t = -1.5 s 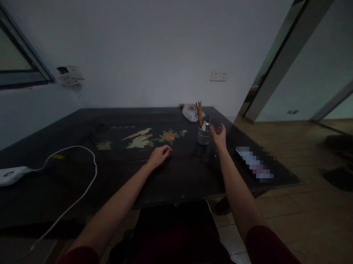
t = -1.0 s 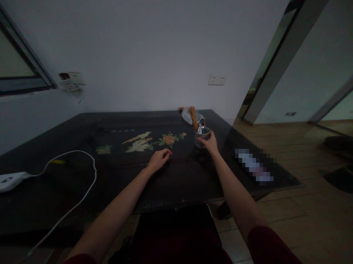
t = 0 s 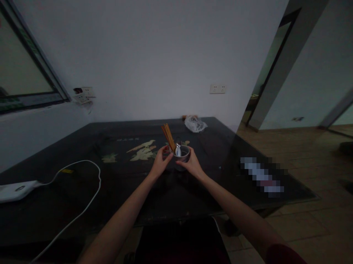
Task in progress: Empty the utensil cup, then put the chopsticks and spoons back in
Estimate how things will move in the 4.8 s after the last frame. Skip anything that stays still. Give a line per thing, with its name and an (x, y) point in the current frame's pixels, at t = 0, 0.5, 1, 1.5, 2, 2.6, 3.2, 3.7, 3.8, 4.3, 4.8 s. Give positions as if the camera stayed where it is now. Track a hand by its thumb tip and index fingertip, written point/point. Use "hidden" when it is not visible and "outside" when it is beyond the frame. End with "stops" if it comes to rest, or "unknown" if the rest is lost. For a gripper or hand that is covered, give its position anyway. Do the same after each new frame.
bundle of chopsticks and spoons: (172, 142) (171, 142) (171, 141) (174, 142) (176, 142) (177, 141) (169, 135) (142, 130) (131, 140) (127, 160) (131, 163)
white soup spoon: (178, 150) (177, 155) (177, 156) (176, 157) (177, 158) (178, 155) (175, 146) (153, 138) (139, 148) (131, 162) (134, 163)
left hand: (172, 153)/(169, 147) (175, 153)/(175, 148) (179, 153)/(180, 147) (182, 153)/(181, 146) (182, 153)/(182, 147) (183, 147)/(183, 146) (176, 133)/(176, 138) (148, 124)/(147, 126) (135, 134)/(134, 135) (134, 154)/(132, 157) unknown
right hand: (177, 162)/(184, 147) (183, 151)/(183, 143) (179, 151)/(180, 147) (179, 149)/(179, 147) (182, 150)/(179, 144) (185, 150)/(187, 141) (179, 164)/(182, 145) (182, 158)/(185, 139) (165, 158)/(164, 147) (129, 170)/(136, 164) (130, 173)/(133, 164)

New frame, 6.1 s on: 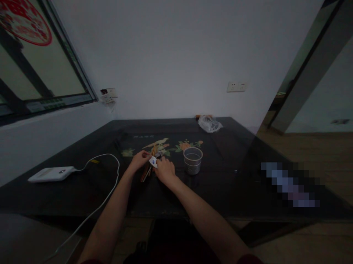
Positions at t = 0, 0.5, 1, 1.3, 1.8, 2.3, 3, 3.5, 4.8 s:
clear plastic utensil cup: (192, 161) (192, 161) (192, 161) (189, 157) (169, 144) (167, 144) stops
white soup spoon: (153, 161) (151, 160) (147, 161) (145, 162) (144, 164) hidden hidden hidden (143, 164)
left hand: (151, 156)/(149, 155) (148, 157)/(148, 156) (143, 156)/(144, 155) (145, 156)/(145, 155) (147, 155)/(146, 153) (160, 160)/(158, 152) (154, 162)/(155, 152) (155, 155)/(155, 149) (185, 162)/(187, 162)
right hand: (155, 168)/(157, 164) (152, 165)/(152, 160) (201, 172)/(204, 156) (190, 166)/(192, 153) (169, 152)/(174, 141) unknown

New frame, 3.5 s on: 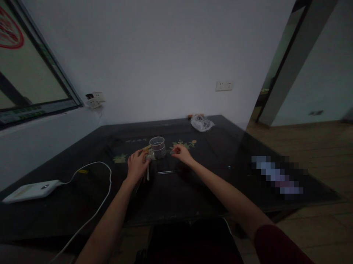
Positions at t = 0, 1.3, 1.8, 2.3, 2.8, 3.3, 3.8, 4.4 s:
left hand: (149, 159)/(149, 153) (180, 163)/(183, 163) (183, 165)/(186, 164) (183, 165)/(186, 165) stops
right hand: (172, 156)/(173, 151) (189, 163)/(187, 164) (188, 164)/(187, 166) stops

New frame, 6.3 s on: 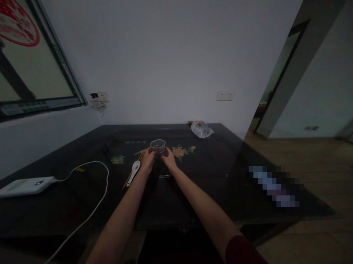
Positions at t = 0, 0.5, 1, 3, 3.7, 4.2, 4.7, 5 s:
clear plastic utensil cup: (158, 149) (180, 152) (186, 156) (188, 159) stops
bundle of chopsticks and spoons: hidden hidden hidden (140, 170) (154, 173) (170, 176) stops
white soup spoon: (134, 171) (134, 171) (134, 171) (135, 169) (153, 169) (169, 173) stops
right hand: (162, 157)/(164, 146) (184, 160)/(184, 147) (194, 168)/(191, 152) (146, 173)/(141, 168) (156, 179)/(149, 173) (174, 183)/(166, 178) (179, 181)/(172, 178) (181, 178)/(175, 176)

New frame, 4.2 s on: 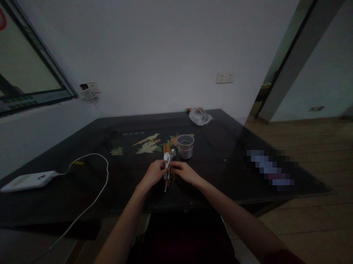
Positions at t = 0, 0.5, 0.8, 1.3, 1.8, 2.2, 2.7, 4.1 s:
white soup spoon: (167, 161) (167, 162) (167, 163) (168, 163) (169, 162) (169, 162) (169, 162) (159, 159)
left hand: (168, 168)/(169, 162) (168, 165)/(169, 163) (164, 158)/(164, 156) (164, 153)/(167, 150) (164, 152)/(166, 151) (166, 155)/(168, 155) (166, 158)/(166, 157) (156, 159)/(156, 161)
right hand: (172, 170)/(164, 167) (177, 168)/(170, 166) (179, 166)/(173, 164) (170, 170)/(168, 170) (170, 171)/(170, 171) (173, 169)/(173, 170) (175, 168)/(174, 170) (159, 166)/(160, 164)

